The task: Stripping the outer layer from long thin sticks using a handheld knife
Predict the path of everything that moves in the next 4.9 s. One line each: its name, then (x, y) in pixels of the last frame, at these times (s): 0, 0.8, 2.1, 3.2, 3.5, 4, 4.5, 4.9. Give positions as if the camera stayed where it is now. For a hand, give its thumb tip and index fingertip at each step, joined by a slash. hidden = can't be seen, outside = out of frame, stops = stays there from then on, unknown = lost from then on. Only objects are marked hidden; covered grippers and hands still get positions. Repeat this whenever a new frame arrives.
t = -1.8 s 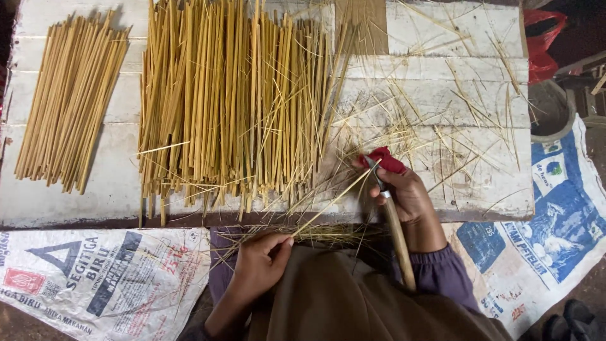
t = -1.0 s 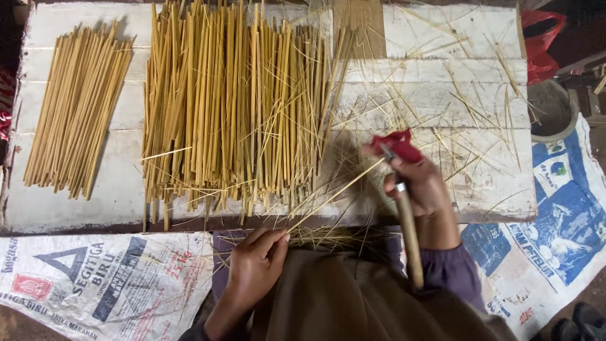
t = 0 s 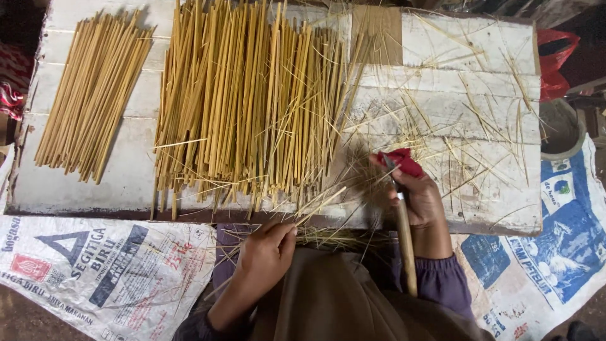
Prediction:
wooden-handled knife: (403, 225) (371, 237) (373, 223) (416, 244) (366, 258) (360, 262) (361, 268) (366, 252)
thin bamboo stick: (292, 225) (275, 235) hidden hidden hidden hidden hidden hidden
thin bamboo stick: hidden hidden hidden (374, 196) (363, 187) (358, 190) stops
left hand: (292, 232)/(294, 233) (292, 225)/(294, 223) (106, 115)/(61, 101) (329, 222)/(336, 209) (319, 226)/(321, 216) (318, 232)/(323, 227) (317, 236)/(320, 231) (310, 237)/(315, 231)
right hand: (393, 174)/(388, 159) (349, 192)/(339, 173) (358, 178)/(351, 166) (414, 190)/(397, 169) (342, 214)/(325, 201) (332, 222)/(320, 212) (333, 230)/(323, 217) (356, 206)/(343, 189)

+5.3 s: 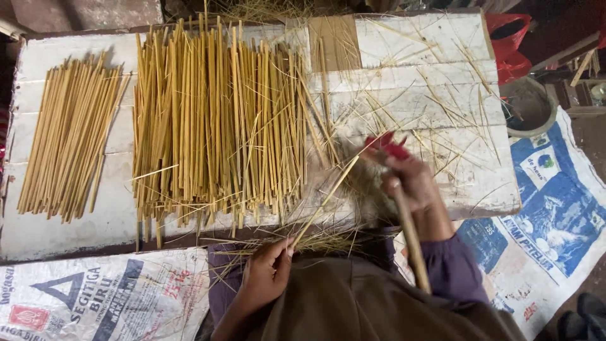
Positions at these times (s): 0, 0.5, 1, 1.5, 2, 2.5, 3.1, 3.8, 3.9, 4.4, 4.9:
wooden-handled knife: (406, 222) (371, 245) (342, 269) (339, 267) (338, 264) (339, 263) (379, 234) (352, 242) (337, 257) (342, 258) (368, 240)
thin bamboo stick: (326, 201) (323, 201) (327, 208) (331, 199) (330, 194) (329, 199) (321, 210) (302, 229) (285, 244) (285, 246) (291, 255)
left hand: (290, 253)/(292, 238) (292, 252)/(300, 242) (293, 254)/(296, 250) (293, 246)/(298, 239) (293, 242)/(296, 234) (294, 243)/(295, 237) (285, 249)/(286, 244) (295, 246)/(288, 220) (294, 240)/(295, 239) (294, 242)/(298, 240) (307, 247)/(310, 241)
right hand: (387, 160)/(383, 152) (346, 203)/(335, 179) (313, 236)/(300, 224) (305, 238)/(301, 234) (306, 233)/(299, 229) (308, 234)/(300, 224) (350, 191)/(338, 174) (329, 207)/(317, 196) (311, 228)/(298, 220) (314, 227)/(298, 211) (346, 199)/(333, 184)

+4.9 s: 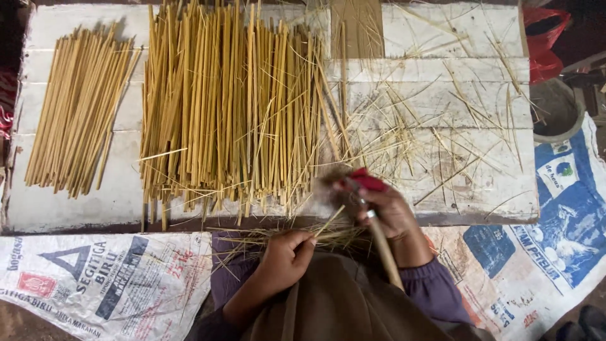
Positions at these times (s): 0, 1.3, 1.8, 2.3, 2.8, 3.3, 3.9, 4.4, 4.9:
wooden-handled knife: (379, 239) (392, 239) (406, 228) (356, 249) (347, 259) (371, 245) (381, 233) (380, 238) (396, 226)
thin bamboo stick: (297, 248) (342, 198) (335, 203) (334, 200) (332, 201) (322, 212) (327, 212) (326, 214) (325, 218)
left hand: (315, 241)/(318, 236) (315, 241)/(310, 215) (297, 241)/(301, 235) (299, 241)/(307, 227) (296, 244)/(304, 232) (289, 253)/(296, 245) (295, 253)/(300, 240) (295, 254)/(305, 238) (290, 258)/(303, 246)
right hand: (359, 195)/(345, 178) (372, 187)/(361, 173) (390, 168)/(377, 150) (332, 218)/(318, 192) (323, 232)/(306, 209) (342, 201)/(330, 182) (360, 180)/(345, 171) (354, 188)/(338, 169) (372, 170)/(356, 154)

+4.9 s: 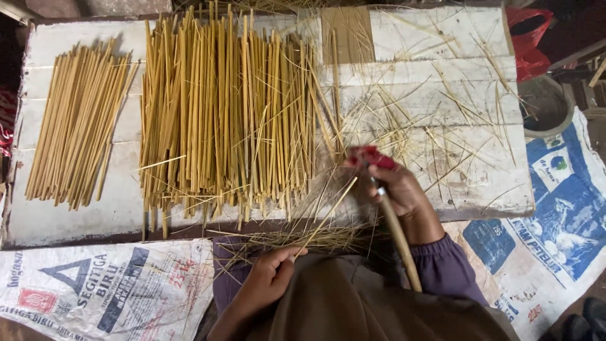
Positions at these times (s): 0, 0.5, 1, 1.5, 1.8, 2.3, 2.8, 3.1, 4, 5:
wooden-handled knife: (395, 224) (378, 240) (360, 247) (341, 258) (377, 239) (346, 249) (387, 246) (388, 247) (357, 256) (344, 254)
thin bamboo stick: (326, 219) (317, 218) (291, 236) (286, 241) (278, 242) (271, 255) (272, 258) (214, 236) (328, 205) (335, 193)
left hand: (292, 260)/(305, 249) (284, 254)/(294, 240) (290, 241)/(293, 242) (293, 235)/(294, 230) (290, 241)/(289, 239) (291, 237)/(290, 242) (289, 243)/(289, 251) (255, 229)/(246, 219) (293, 248)/(296, 246) (290, 240)/(291, 239)
right hand: (370, 169)/(353, 154) (347, 192)/(331, 187) (335, 207)/(317, 187) (308, 230)/(303, 223) (354, 190)/(342, 175) (319, 220)/(310, 202) (368, 196)/(354, 182) (373, 200)/(353, 182) (324, 218)/(312, 208) (315, 221)/(303, 202)

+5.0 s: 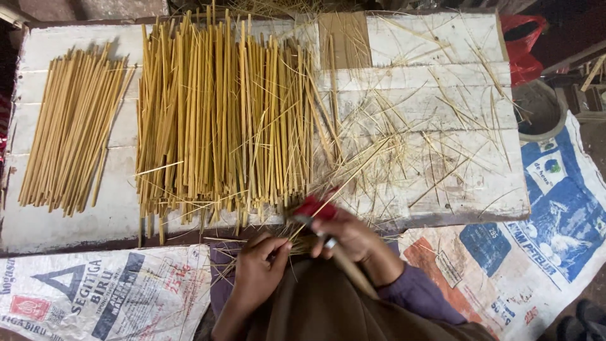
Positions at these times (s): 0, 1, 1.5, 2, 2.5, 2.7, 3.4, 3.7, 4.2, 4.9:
wooden-handled knife: (342, 258) (352, 244) (397, 208) (335, 257) (373, 218) (377, 215) (357, 236) (393, 187) (219, 182) (345, 215)
thin bamboo stick: (331, 197) (304, 187) (318, 204) (313, 197) (305, 205) (305, 208) (298, 215) (277, 232) (100, 133) hidden
left hand: (287, 245)/(288, 244) (273, 238)/(272, 239) (262, 259)/(262, 255) (276, 243)/(277, 240) (255, 259)/(255, 250) (256, 262)/(260, 256) (256, 259)/(258, 251) (226, 277)/(230, 273) (97, 184)/(94, 182) (92, 160)/(41, 145)
right hand: (313, 226)/(300, 206) (329, 210)/(323, 210) (380, 157)/(366, 145) (300, 230)/(289, 216) (350, 176)/(341, 162) (356, 168)/(343, 155) (328, 196)/(316, 180) (386, 133)/(375, 115) (149, 138)/(130, 128) (325, 170)/(312, 161)

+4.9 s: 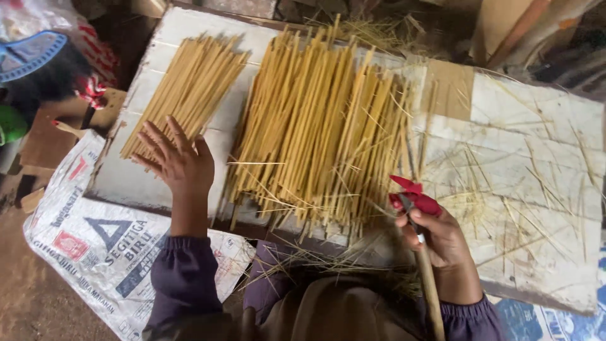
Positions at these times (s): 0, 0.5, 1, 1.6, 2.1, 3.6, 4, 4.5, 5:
wooden-handled knife: (424, 265) (476, 320) (452, 311) (449, 309) (420, 316) (495, 290) (535, 302) (522, 304) (463, 313)
thin bamboo stick: hidden (404, 142) (402, 155) (417, 116) (436, 239) (435, 258) (410, 245) (411, 255) (424, 251)
left hand: (202, 140)/(171, 117) (415, 178)/(407, 173) (419, 176)/(402, 174) (375, 186)/(376, 180) (385, 273)/(392, 270) (386, 289)/(383, 303) (365, 285)/(372, 291) (362, 290)/(363, 289) (374, 284)/(374, 282)
right hand: (414, 215)/(401, 202) (480, 272)/(472, 256) (447, 266)/(443, 247) (441, 261)/(436, 244) (397, 271)/(387, 260) (498, 235)/(481, 217) (555, 229)/(547, 215) (499, 258)/(521, 233) (474, 276)/(440, 240)

